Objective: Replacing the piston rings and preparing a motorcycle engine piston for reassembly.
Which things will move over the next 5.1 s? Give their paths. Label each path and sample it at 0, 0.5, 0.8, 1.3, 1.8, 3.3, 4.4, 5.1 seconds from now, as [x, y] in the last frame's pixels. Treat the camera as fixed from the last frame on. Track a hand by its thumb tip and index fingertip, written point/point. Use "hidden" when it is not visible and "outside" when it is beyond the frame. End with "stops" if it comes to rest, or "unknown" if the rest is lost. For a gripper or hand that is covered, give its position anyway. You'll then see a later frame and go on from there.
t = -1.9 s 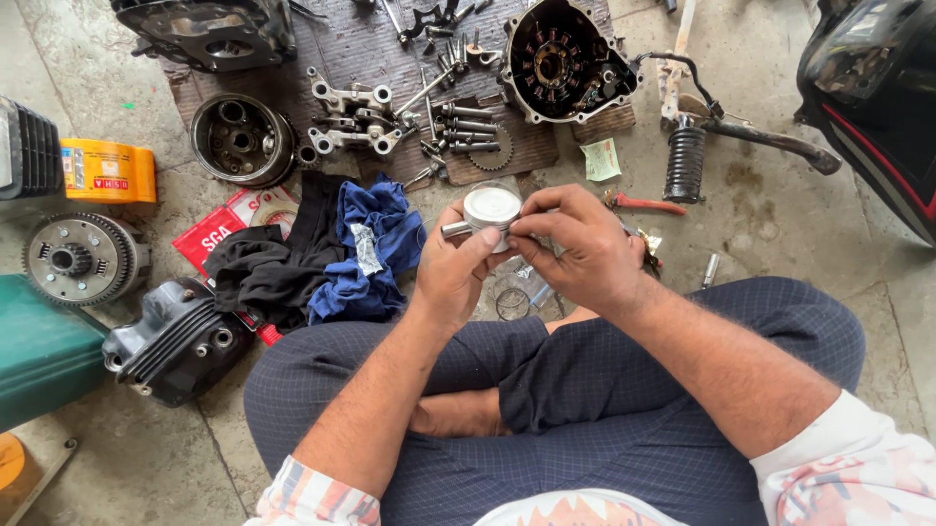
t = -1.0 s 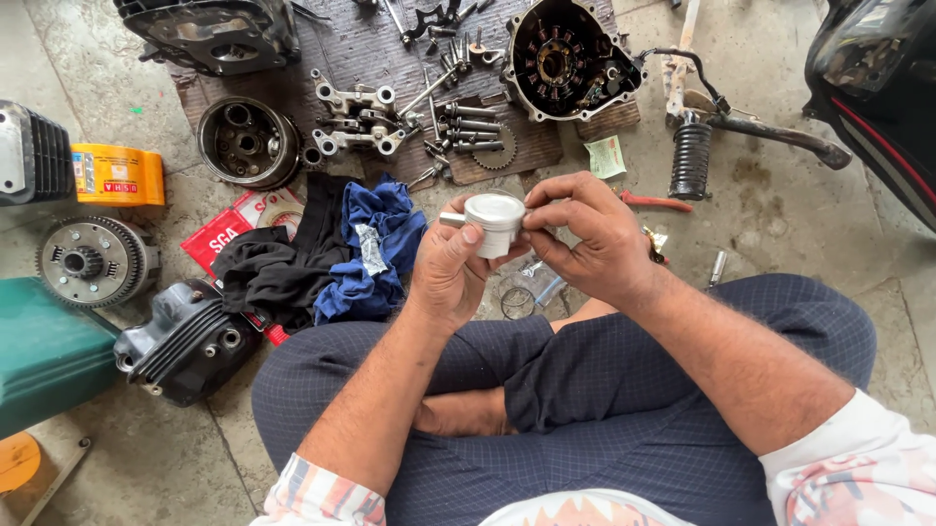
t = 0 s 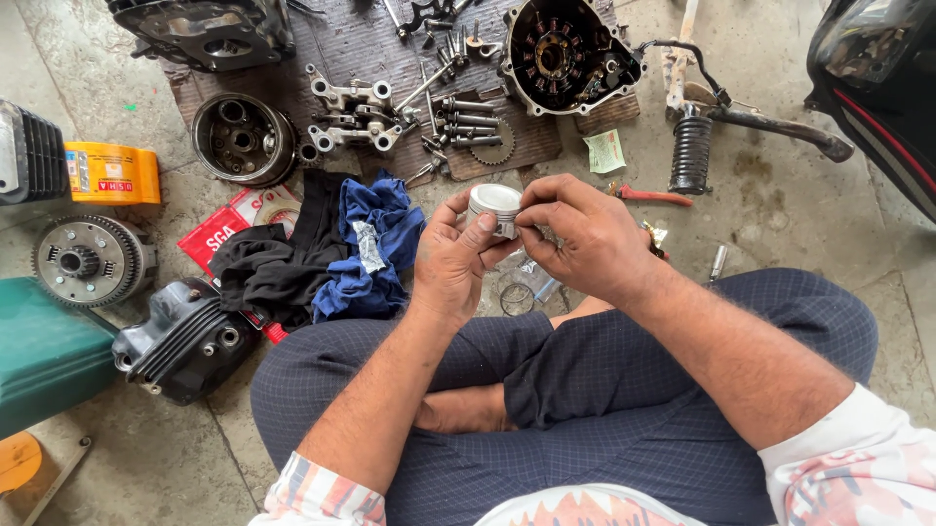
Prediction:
left hand: [486, 212]/[485, 191] [472, 208]/[484, 186] [485, 213]/[484, 188] [496, 217]/[482, 187] [487, 213]/[482, 186] [483, 213]/[496, 187] [503, 228]/[493, 186] [508, 237]/[479, 184]

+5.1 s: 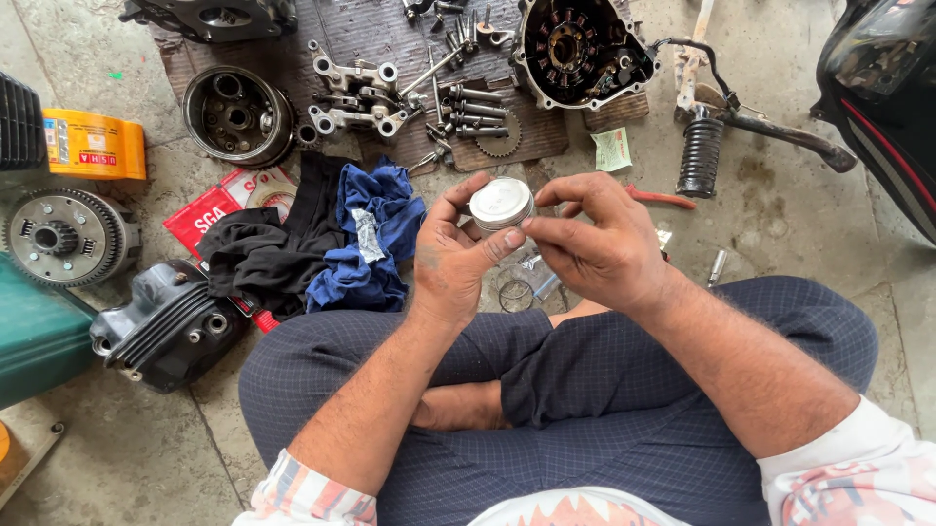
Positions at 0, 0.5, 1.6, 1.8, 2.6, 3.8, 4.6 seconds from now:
silver piston with wrist pin: [502, 207] [499, 214] [486, 229] [487, 231] [461, 217] [426, 192] [512, 218]
thin steel piston ring: [505, 203] [503, 206] [487, 220] [487, 223] hidden hidden hidden
left hand: [515, 236]/[485, 181] [494, 230]/[494, 177] [469, 229]/[489, 172] [470, 240]/[489, 175] [453, 237]/[459, 163] [414, 212]/[422, 146] [455, 206]/[499, 171]
right hand: [540, 233]/[529, 224] [547, 218]/[549, 203] [522, 254]/[527, 212] [521, 258]/[524, 215] [575, 199]/[563, 165] [474, 230]/[478, 220] [606, 191]/[611, 183]

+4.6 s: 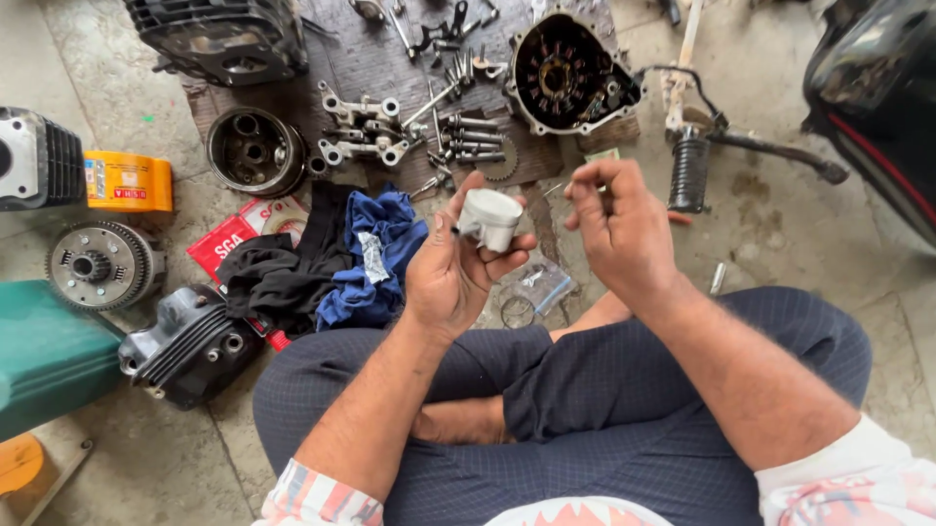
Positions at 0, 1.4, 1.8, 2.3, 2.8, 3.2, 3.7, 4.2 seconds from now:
thin steel piston ring: [569, 202] [521, 207] [520, 207] [510, 211] [507, 214] [504, 209] [498, 218] [495, 216]
left hand: [435, 210]/[476, 176] [472, 244]/[491, 194] [473, 245]/[495, 197] [475, 249]/[497, 198] [480, 249]/[454, 185] [474, 240]/[479, 184] [497, 244]/[483, 189] [477, 234]/[488, 203]
right hand: [575, 188]/[580, 180] [538, 237]/[533, 224] [537, 237]/[532, 224] [546, 234]/[534, 223] [549, 236]/[539, 229] [545, 239]/[531, 227] [527, 251]/[518, 238] [522, 244]/[527, 225]

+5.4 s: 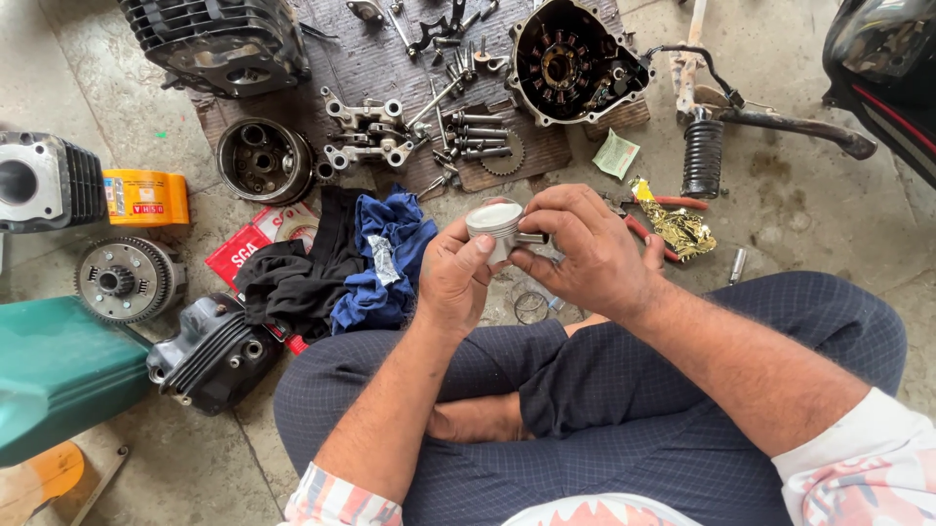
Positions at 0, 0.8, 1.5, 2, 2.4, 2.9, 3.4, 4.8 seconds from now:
silver piston with wrist pin: [494, 229] [497, 231] [488, 242] [485, 238] [470, 230] [468, 227] [448, 213] [445, 212]
left hand: [488, 237]/[504, 205] [475, 234]/[501, 195] [440, 228]/[507, 196] [437, 223]/[506, 192] [425, 216]/[487, 184] [425, 214]/[481, 177] [425, 219]/[426, 171] [418, 214]/[420, 173]
right hand: [512, 256]/[527, 224] [515, 260]/[531, 225] [506, 279]/[527, 211] [510, 271]/[523, 223] [509, 276]/[520, 194] [523, 272]/[548, 198] [585, 202]/[587, 157] [596, 289]/[568, 260]

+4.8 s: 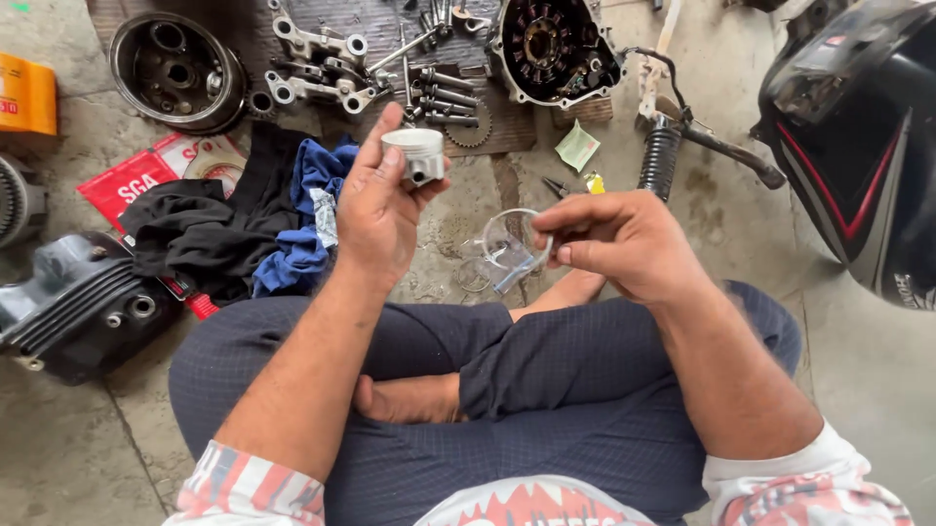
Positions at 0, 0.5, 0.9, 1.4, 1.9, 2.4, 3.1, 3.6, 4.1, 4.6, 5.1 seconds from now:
silver piston with wrist pin: [415, 156] [421, 156] [457, 176] [463, 189] [467, 192] [477, 192] [465, 189] [464, 196] [462, 195] [465, 198] [444, 192]
dark-edged metal piston ring: [516, 238] [524, 257] [555, 211] [527, 199] [523, 191] [527, 193] [547, 191] [514, 196] [513, 195] [503, 189] [496, 190]
left hand: [388, 150]/[394, 108] [393, 160]/[407, 100] [430, 214]/[450, 115] [475, 219]/[451, 150] [449, 212]/[478, 155] [471, 228]/[469, 156] [493, 242]/[434, 156] [506, 243]/[436, 168] [506, 241]/[431, 170] [510, 234]/[437, 173] [459, 231]/[427, 161]
right hand: [564, 259]/[540, 227] [569, 289]/[562, 259] [569, 210]/[568, 192] [534, 196]/[542, 184] [531, 216]/[540, 207] [533, 223]/[541, 211] [554, 196]/[567, 192] [524, 231]/[526, 219] [525, 230]/[524, 218] [537, 214]/[531, 207] [515, 234]/[497, 205]

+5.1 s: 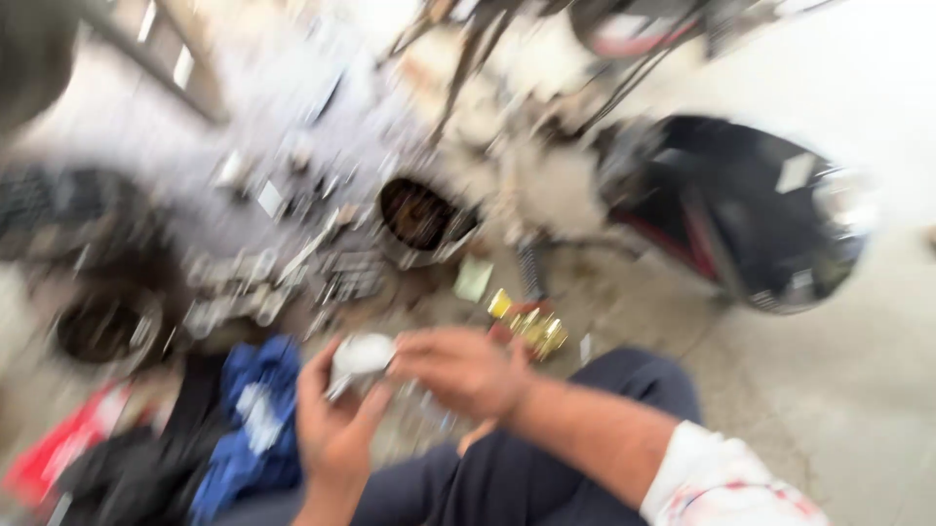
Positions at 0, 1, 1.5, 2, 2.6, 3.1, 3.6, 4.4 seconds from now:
silver piston with wrist pin: [361, 362] [380, 362] [387, 370] [382, 362] [382, 362] [378, 357] [387, 362] [391, 366]
left hand: [383, 391]/[341, 342] [361, 369]/[385, 342] [361, 375]/[394, 342] [349, 362]/[385, 349] [345, 357]/[385, 348] [362, 359]/[366, 322] [369, 366]/[380, 328] [378, 365]/[389, 330]
right hand: [425, 381]/[398, 367] [420, 368]/[423, 355] [431, 379]/[420, 369] [421, 370]/[414, 362] [411, 367]/[417, 355] [408, 373]/[409, 353] [424, 369]/[422, 354] [426, 374]/[426, 359]

